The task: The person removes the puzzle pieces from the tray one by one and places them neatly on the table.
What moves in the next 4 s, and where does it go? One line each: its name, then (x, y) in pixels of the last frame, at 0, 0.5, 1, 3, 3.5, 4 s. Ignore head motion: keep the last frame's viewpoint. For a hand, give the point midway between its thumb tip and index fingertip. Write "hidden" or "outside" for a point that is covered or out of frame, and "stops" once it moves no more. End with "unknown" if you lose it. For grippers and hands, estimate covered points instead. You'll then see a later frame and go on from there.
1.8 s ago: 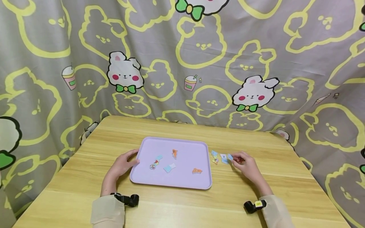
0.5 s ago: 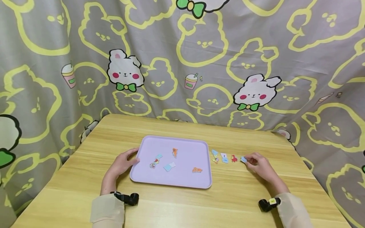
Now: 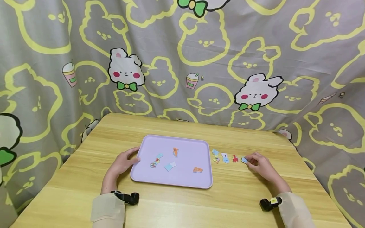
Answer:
right hand: (247, 163) (247, 162) (235, 161) (197, 174) stops

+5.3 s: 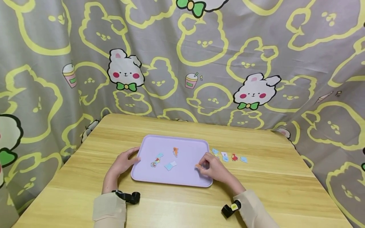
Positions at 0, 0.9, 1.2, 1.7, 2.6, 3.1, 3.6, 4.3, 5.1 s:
orange puzzle piece: (198, 167) (210, 165) (214, 165) (217, 167) (217, 170) hidden hidden (218, 170) (218, 170)
right hand: (199, 169) (213, 167) (215, 167) (219, 169) (220, 169) (216, 161) (199, 162) (177, 167) (171, 167)

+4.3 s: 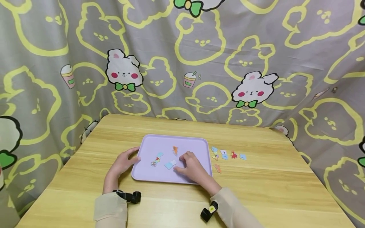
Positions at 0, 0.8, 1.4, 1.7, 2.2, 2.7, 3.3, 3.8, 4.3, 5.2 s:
blue and white puzzle piece: (171, 164) (170, 164) (169, 163) (168, 162) (168, 162) (170, 162) (173, 162) (176, 161) (180, 162) (191, 161)
right hand: (177, 166) (171, 166) (170, 165) (167, 165) (168, 164) (170, 164) (173, 163) (176, 163) (181, 163) (191, 163)

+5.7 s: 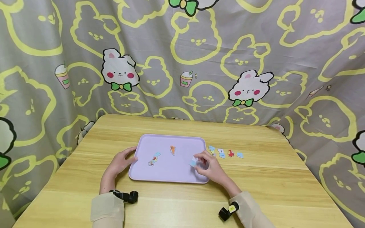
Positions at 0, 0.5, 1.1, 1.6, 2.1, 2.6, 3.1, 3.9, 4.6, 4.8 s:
blue and white puzzle piece: (194, 162) (201, 162) (212, 162) (218, 164) (222, 165) stops
right hand: (194, 164) (202, 164) (213, 164) (219, 166) (223, 167) (224, 168) (224, 168) (214, 161) (188, 154) (183, 153)

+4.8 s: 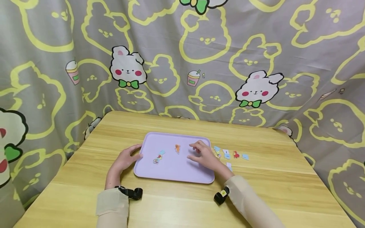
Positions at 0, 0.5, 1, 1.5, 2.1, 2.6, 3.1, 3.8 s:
orange triangular puzzle piece: (177, 148) (177, 148) (177, 148) (178, 150) (178, 152) (175, 154) (174, 154) (177, 156)
right hand: (189, 153) (180, 151) (178, 151) (178, 152) (178, 155) (175, 157) (174, 157) (177, 158)

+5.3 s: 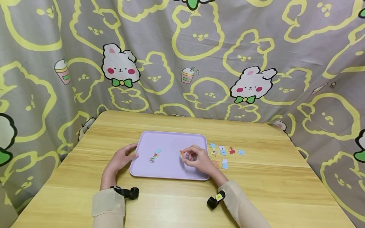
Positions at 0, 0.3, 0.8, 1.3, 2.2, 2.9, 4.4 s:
orange triangular puzzle piece: (182, 155) (185, 154) (189, 154) (196, 155) (209, 156) (218, 158) (233, 162)
right hand: (183, 158) (185, 158) (190, 157) (196, 158) (209, 159) (220, 160) (236, 164)

